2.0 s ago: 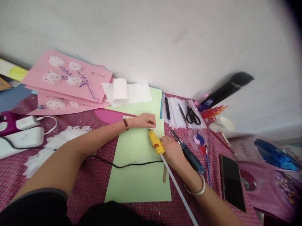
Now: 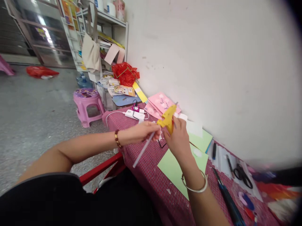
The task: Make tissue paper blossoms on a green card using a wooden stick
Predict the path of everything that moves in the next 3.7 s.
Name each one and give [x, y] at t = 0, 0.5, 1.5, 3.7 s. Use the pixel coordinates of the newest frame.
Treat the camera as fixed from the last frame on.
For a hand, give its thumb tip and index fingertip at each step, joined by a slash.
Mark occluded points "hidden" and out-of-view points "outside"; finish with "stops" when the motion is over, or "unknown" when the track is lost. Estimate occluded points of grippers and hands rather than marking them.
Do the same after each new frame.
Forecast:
yellow hot glue gun: [168, 117] [137, 102] [138, 109] [141, 110]
flat wooden stick: [204, 181] [204, 181] [202, 182] [230, 182]
left hand: [163, 127]/[160, 135] [135, 103]/[131, 107] [141, 122]/[140, 123] [144, 121]/[142, 122]
right hand: [168, 130]/[171, 118] [174, 143]/[176, 136] [204, 176]/[203, 173] [237, 190]/[230, 188]

